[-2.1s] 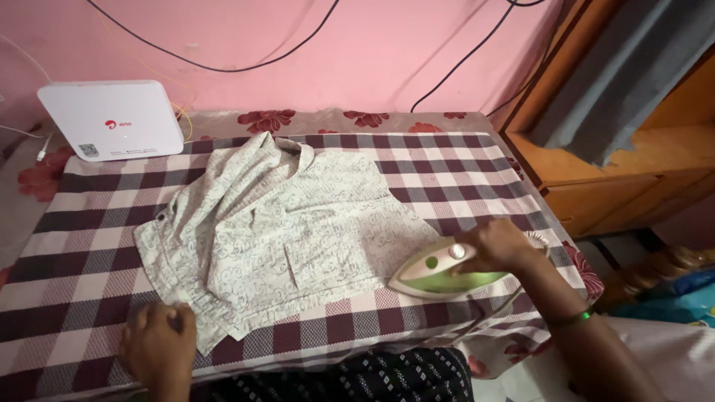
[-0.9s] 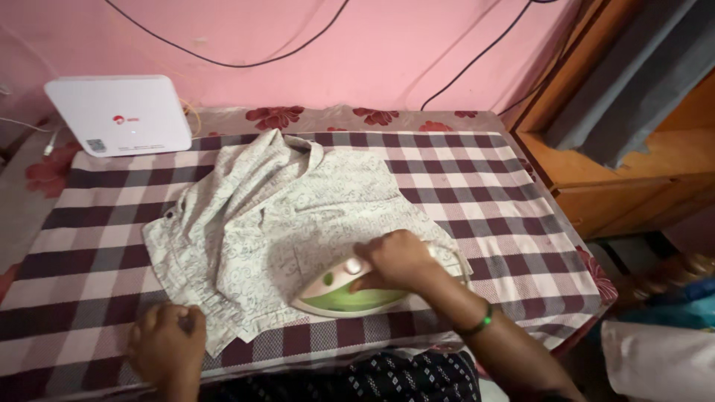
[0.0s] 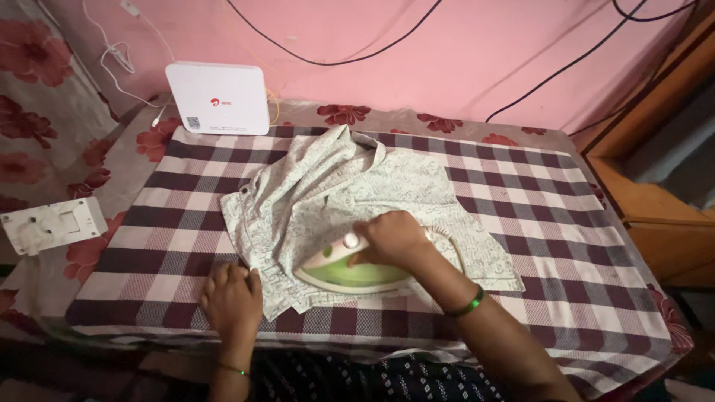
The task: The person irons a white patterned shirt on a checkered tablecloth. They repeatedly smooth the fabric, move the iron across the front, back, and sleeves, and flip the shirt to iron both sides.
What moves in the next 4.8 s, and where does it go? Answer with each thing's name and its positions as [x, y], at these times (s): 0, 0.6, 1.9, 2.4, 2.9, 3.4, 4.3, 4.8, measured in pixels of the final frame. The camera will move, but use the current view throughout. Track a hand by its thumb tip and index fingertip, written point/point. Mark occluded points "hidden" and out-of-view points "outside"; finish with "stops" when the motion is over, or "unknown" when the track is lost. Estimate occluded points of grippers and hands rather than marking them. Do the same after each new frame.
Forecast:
green and white iron: [360, 265] [330, 249] [372, 289] [378, 245] [478, 235] [424, 252] [410, 290] [550, 242]
white patterned shirt: [352, 207] [344, 196] [349, 218] [336, 208] [341, 226] [338, 224] [347, 225] [349, 225]
right hand: [350, 267]/[363, 237] [319, 251]/[335, 223] [363, 293]/[379, 264] [361, 233]/[383, 218] [464, 216]/[493, 203] [415, 245]/[431, 224] [396, 284]/[417, 264] [540, 222]/[574, 212]

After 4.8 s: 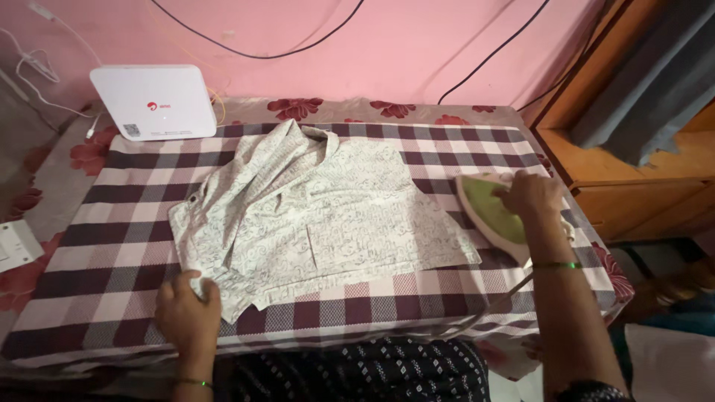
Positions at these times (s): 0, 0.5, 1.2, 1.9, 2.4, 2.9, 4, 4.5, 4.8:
green and white iron: [500, 212] [512, 211] [512, 211] [489, 205] [377, 250] [382, 245] [401, 186] [397, 212] [383, 205]
white patterned shirt: [307, 218] [314, 215] [308, 220] [306, 224] [298, 219] [301, 215] [296, 225] [298, 224] [292, 227]
left hand: [207, 282]/[197, 277] [270, 216]/[252, 209] [251, 296]/[241, 287] [261, 306]/[249, 293] [237, 305]/[232, 297] [243, 307]/[234, 304] [241, 307]/[233, 304] [224, 304]/[220, 300] [276, 300]/[270, 298]
right hand: [490, 194]/[521, 181] [440, 226]/[453, 213] [466, 249]/[477, 240] [481, 197]/[509, 186] [375, 246]/[390, 219] [381, 241]/[387, 216] [392, 173]/[417, 158] [396, 210]/[411, 189] [379, 200]/[399, 179]

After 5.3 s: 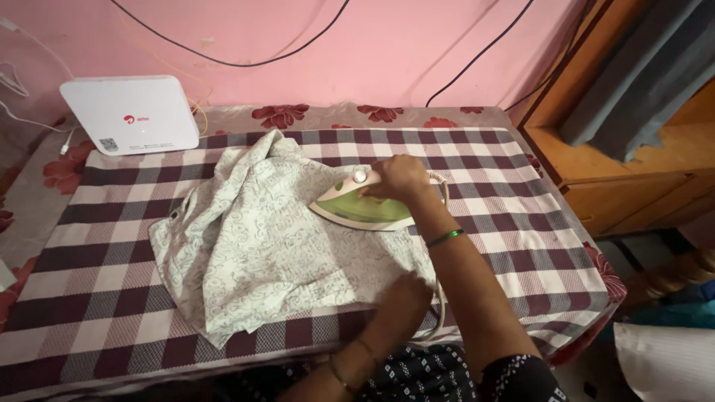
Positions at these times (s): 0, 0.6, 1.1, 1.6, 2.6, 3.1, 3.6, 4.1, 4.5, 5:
green and white iron: [364, 203] [380, 261] [311, 237] [260, 213] [370, 190] [425, 220] [527, 178] [552, 220] [592, 260] [592, 260]
white patterned shirt: [281, 238] [278, 233] [263, 232] [273, 254] [280, 229] [279, 228] [179, 247] [62, 317] [127, 330] [164, 245]
left hand: [427, 297]/[425, 295] [273, 315]/[277, 309] [198, 302]/[194, 302] [211, 305]/[208, 302] [203, 302]/[163, 288] [172, 285]/[166, 283] outside [282, 197]/[249, 112] [281, 227]/[314, 155] [283, 287]/[321, 248]
right hand: [359, 199]/[378, 177] [396, 260]/[398, 237] [330, 238]/[351, 210] [277, 210]/[300, 189] [382, 173]/[410, 164] [422, 201]/[449, 187] [521, 176]/[539, 164] [518, 231]/[536, 219] [506, 239]/[535, 231] [374, 240]/[362, 234]

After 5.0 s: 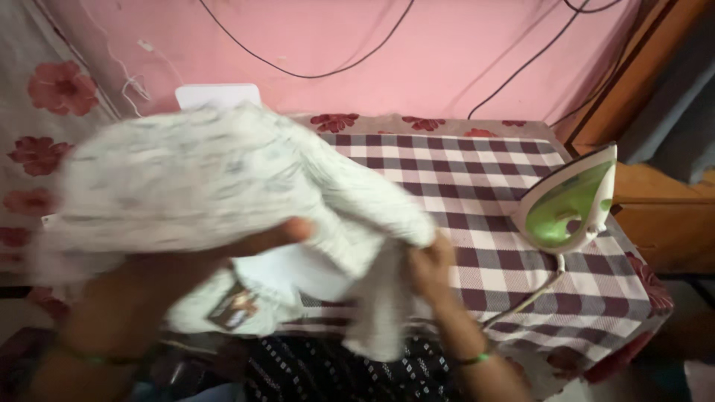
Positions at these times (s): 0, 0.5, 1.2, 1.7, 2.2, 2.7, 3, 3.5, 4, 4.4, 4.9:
green and white iron: [566, 203] [566, 203] [566, 203] [566, 203] [566, 203] [566, 203] [566, 203] [566, 203] [572, 209] [536, 195] [423, 203]
white patterned shirt: [246, 201] [329, 210] [321, 245] [370, 261] [374, 177] [409, 121] [393, 205] [393, 214] [390, 214] [383, 212] [383, 207]
left hand: [329, 228]/[359, 194] [228, 137]/[242, 114] [318, 350]/[314, 289] [213, 331]/[213, 308] [202, 134]/[204, 121] [224, 142]/[233, 138] [265, 243]/[274, 244] [271, 269]/[278, 248] [351, 283]/[353, 271] [345, 278]/[345, 274] [349, 275]/[342, 277]
right hand: [408, 230]/[398, 225] [533, 213]/[546, 194] [427, 289]/[435, 259] [559, 272]/[557, 256] [554, 68]/[551, 61] [561, 145]/[560, 133] [503, 246]/[500, 240] [485, 274]/[478, 265] [578, 244]/[614, 242] [578, 215]/[599, 207] [451, 243]/[477, 235]

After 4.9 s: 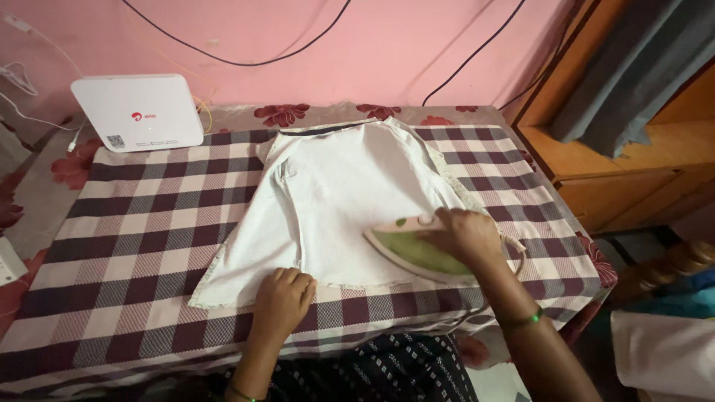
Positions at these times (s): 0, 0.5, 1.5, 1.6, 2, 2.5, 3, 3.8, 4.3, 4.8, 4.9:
green and white iron: [430, 248] [407, 196] [345, 277] [351, 277] [428, 216] [365, 238] [278, 266] [228, 270] [412, 229] [450, 259] [486, 246]
white patterned shirt: [344, 207] [341, 210] [344, 207] [346, 207] [345, 210] [339, 205] [332, 195] [332, 205] [334, 212] stops
left hand: [314, 283]/[307, 285] [310, 279]/[305, 281] [268, 288]/[261, 277] [267, 287]/[262, 276] [262, 288]/[264, 283] [243, 251]/[221, 255] [213, 255]/[198, 237] [148, 260]/[139, 256] [223, 256]/[207, 255] [221, 260]/[206, 257] [214, 256]/[200, 257]
right hand: [417, 234]/[441, 223] [398, 188]/[418, 174] [351, 278]/[374, 258] [355, 289]/[379, 268] [425, 210]/[450, 204] [390, 241]/[401, 216] [319, 264]/[328, 235] [258, 266]/[275, 239] [408, 212]/[435, 198] [442, 247]/[455, 230] [483, 230]/[496, 220]

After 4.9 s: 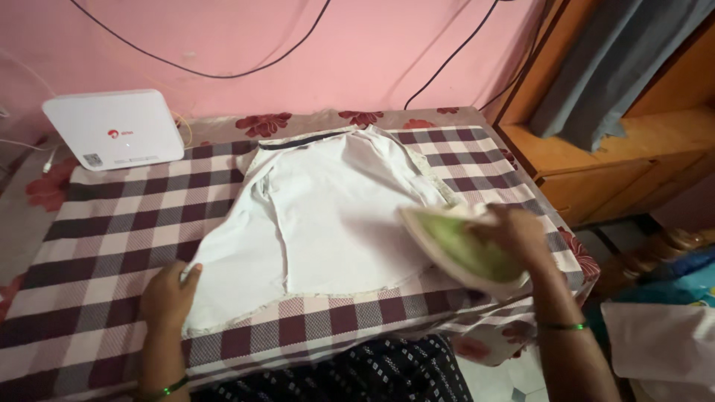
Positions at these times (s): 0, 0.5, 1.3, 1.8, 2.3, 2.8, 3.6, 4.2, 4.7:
green and white iron: [467, 247] [535, 179] [529, 176] [523, 175] stops
white patterned shirt: [324, 221] [330, 223] [317, 226] [314, 223] [308, 243] [311, 51] [348, 258] [356, 268] [343, 258]
left hand: [201, 267]/[187, 269] [169, 262]/[162, 265] [134, 269]/[136, 267] [156, 257]/[152, 256] [51, 272]/[64, 255] [14, 37]/outside [173, 342]/[162, 333] [307, 251]/[306, 238] [277, 210]/[272, 200]
right hand: [470, 229]/[483, 218] [523, 196]/[542, 188] [513, 216]/[534, 209] [415, 247]/[416, 236] [596, 227]/[570, 219] [587, 16]/[569, 10] [489, 293]/[492, 285] [396, 231]/[393, 222] [380, 190]/[385, 187]

